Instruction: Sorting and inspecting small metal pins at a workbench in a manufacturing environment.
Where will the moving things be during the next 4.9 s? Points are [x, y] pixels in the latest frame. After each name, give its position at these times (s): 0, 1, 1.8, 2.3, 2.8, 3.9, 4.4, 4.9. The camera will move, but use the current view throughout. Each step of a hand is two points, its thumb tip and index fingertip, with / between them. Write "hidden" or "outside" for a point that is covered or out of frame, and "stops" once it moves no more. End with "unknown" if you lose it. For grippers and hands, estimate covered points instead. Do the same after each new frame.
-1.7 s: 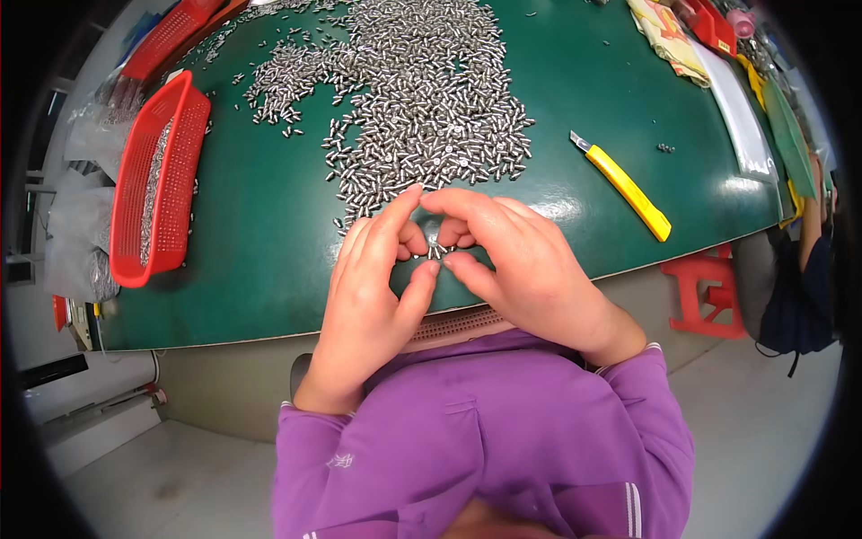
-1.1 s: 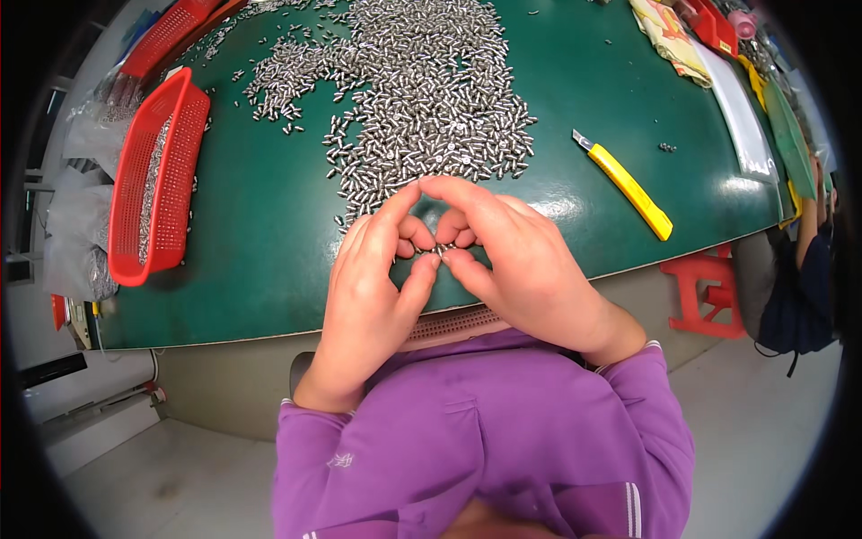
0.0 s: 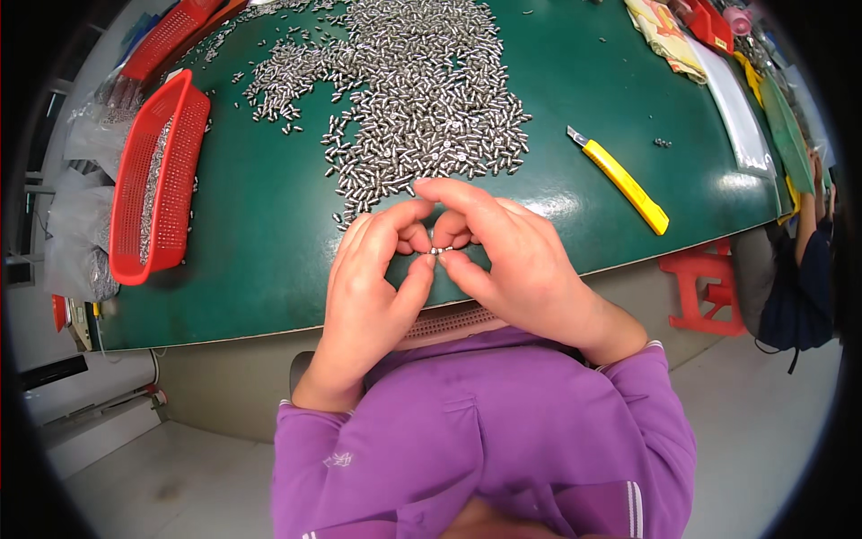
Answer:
left hand: [422, 258]/[424, 205] [412, 260]/[412, 216] [409, 255]/[408, 216] [407, 263]/[405, 218] [389, 252]/[392, 195] [417, 230]/[415, 163] [409, 238]/[396, 171] [409, 238]/[392, 172]
right hand: [449, 256]/[421, 189] [448, 257]/[416, 189] [436, 255]/[405, 188] [444, 258]/[408, 199] [440, 283]/[429, 262] [453, 230]/[437, 209] [454, 230]/[423, 210] [445, 230]/[411, 202]

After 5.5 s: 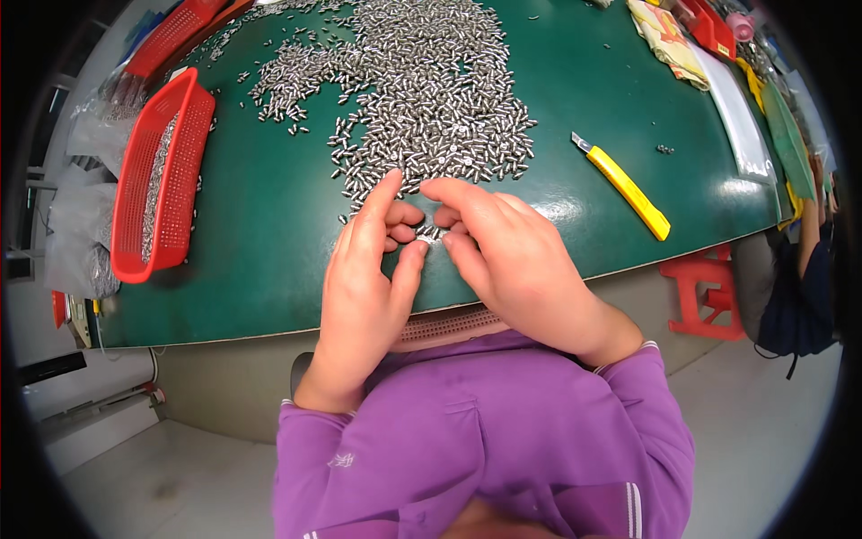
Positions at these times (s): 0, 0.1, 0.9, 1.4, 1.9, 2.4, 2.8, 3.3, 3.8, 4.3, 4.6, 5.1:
small bunch of metal pins: [430, 233] [433, 235] [425, 237] [424, 245] [424, 246] [429, 246] [422, 246] [427, 245] [414, 251] hidden hidden hidden
small bunch of metal pins: hidden hidden hidden hidden hidden hidden hidden hidden hidden hidden [450, 205] [449, 231]
left hand: [419, 242]/[399, 171] [418, 240]/[403, 169] [412, 241]/[393, 169] [412, 249]/[400, 183] [410, 250]/[396, 184] [412, 249]/[402, 188] [410, 249]/[391, 176] [407, 249]/[380, 166] [381, 251]/[356, 168] [415, 226]/[408, 146] [429, 231]/[426, 152] [432, 245]/[427, 166]
right hand: [454, 238]/[425, 190] [449, 243]/[424, 190] [445, 237]/[419, 190] [432, 253]/[411, 194] [436, 254]/[410, 201] [437, 252]/[413, 195] [433, 252]/[407, 191] [439, 254]/[413, 194] [430, 262]/[422, 241] [470, 294]/[459, 261] [472, 217]/[462, 185] [475, 240]/[453, 204]

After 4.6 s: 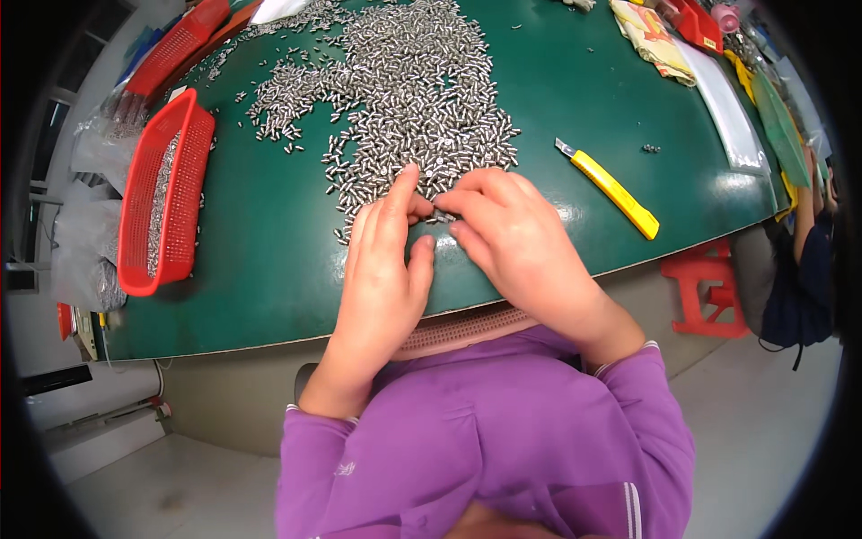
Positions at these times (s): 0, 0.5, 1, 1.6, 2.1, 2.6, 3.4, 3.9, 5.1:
small bunch of metal pins: [439, 216] [438, 241] [445, 249] [439, 248] [440, 251] [441, 246] [438, 254] [437, 254] hidden
left hand: [421, 241]/[413, 166] [424, 255]/[414, 179] [428, 255]/[430, 188] [421, 258]/[415, 180] [414, 260]/[412, 179] [426, 256]/[412, 179] [427, 265]/[415, 183] [416, 263]/[414, 192] [418, 241]/[400, 171]
right hand: [460, 226]/[449, 196] [464, 248]/[440, 214] [466, 249]/[440, 223] [462, 256]/[433, 210] [457, 258]/[429, 200] [453, 249]/[431, 190] [448, 260]/[421, 193] [451, 261]/[424, 194] [452, 235]/[447, 220]

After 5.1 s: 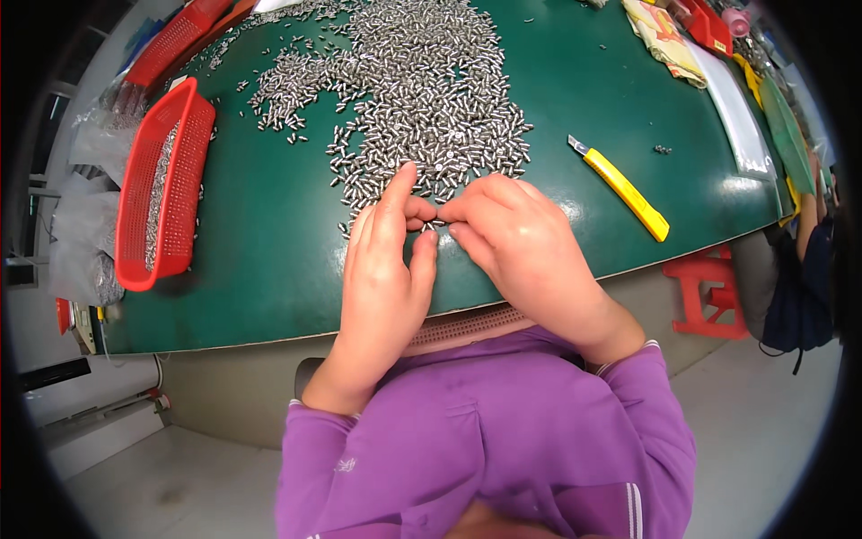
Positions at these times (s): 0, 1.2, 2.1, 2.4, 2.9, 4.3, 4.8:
small bunch of metal pins: [434, 224] [436, 247] [433, 247] [438, 256] [435, 257] [432, 257] [426, 252]
left hand: [425, 236]/[409, 164] [423, 254]/[417, 186] [424, 258]/[408, 179] [426, 261]/[414, 189] [430, 265]/[408, 178] [424, 263]/[419, 191] [422, 263]/[405, 179]
right hand: [461, 231]/[456, 216] [451, 256]/[454, 242] [451, 253]/[450, 238] [454, 256]/[455, 243] [456, 263]/[456, 251] [455, 260]/[456, 246] [450, 264]/[448, 246]

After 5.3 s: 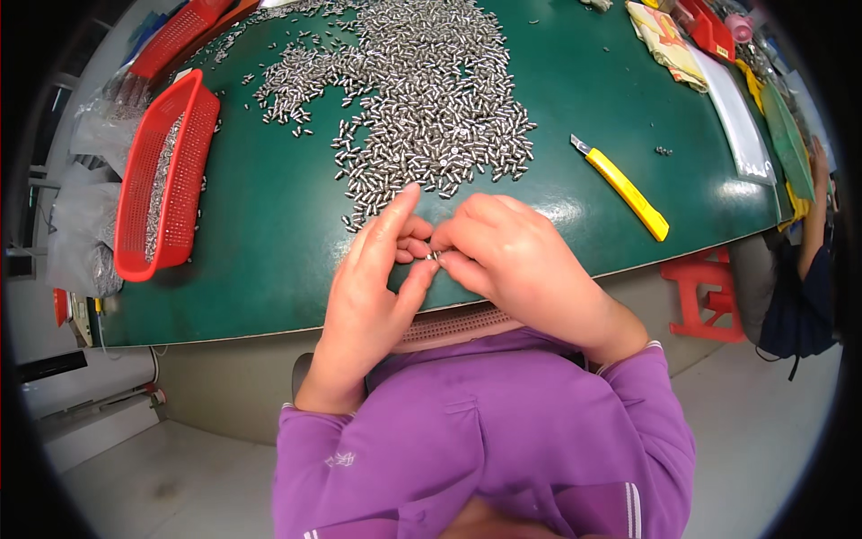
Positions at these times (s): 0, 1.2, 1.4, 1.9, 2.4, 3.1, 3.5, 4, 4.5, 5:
left hand: [427, 266]/[415, 181] [432, 245]/[431, 178] [431, 246]/[435, 181] [424, 242]/[436, 187] [423, 239]/[425, 186] [425, 244]/[424, 183] [426, 246]/[421, 183] stops
right hand: [451, 266]/[450, 249] [463, 236]/[462, 222] [461, 238]/[464, 226] [460, 244]/[468, 233] [454, 248]/[469, 233] [472, 224]/[468, 207] [468, 235]/[466, 223] [459, 244]/[454, 227] [453, 253]/[456, 239] [447, 258]/[454, 236]

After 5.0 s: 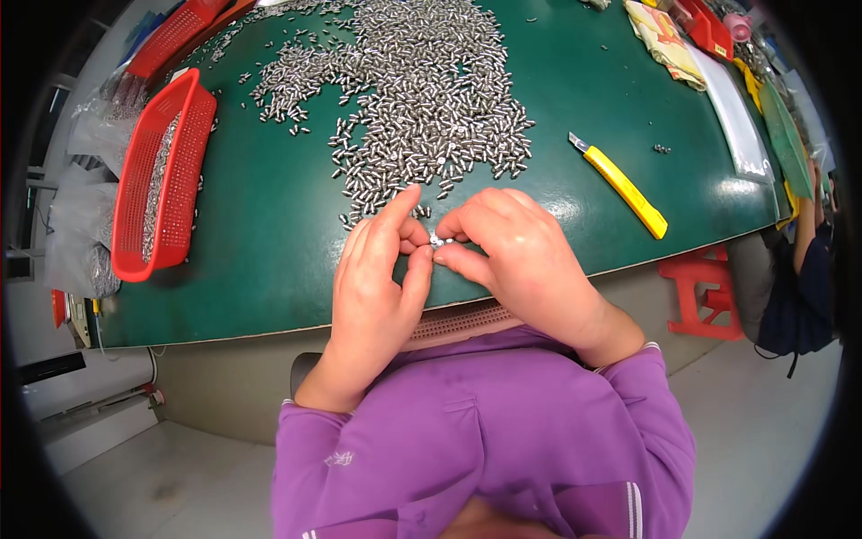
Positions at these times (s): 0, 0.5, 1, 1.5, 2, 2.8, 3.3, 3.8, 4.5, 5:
small bunch of metal pins: hidden hidden [425, 222] [428, 229] [433, 232] [427, 233] [430, 241] stops
left hand: [419, 250]/[416, 185] [403, 239]/[384, 162] [417, 228]/[401, 155] [418, 238]/[411, 166] [419, 239]/[420, 177] [417, 241]/[407, 168] [417, 247]/[415, 180] [417, 249]/[419, 177] [415, 253]/[416, 175] [412, 250]/[389, 164]
right hand: [445, 257]/[452, 234] [449, 286]/[446, 262] [447, 231]/[449, 218] [444, 239]/[454, 226] [449, 241]/[459, 231] [444, 238]/[451, 225] [449, 246]/[453, 233] [448, 245]/[455, 237] [449, 250]/[449, 234] [438, 256]/[434, 236]

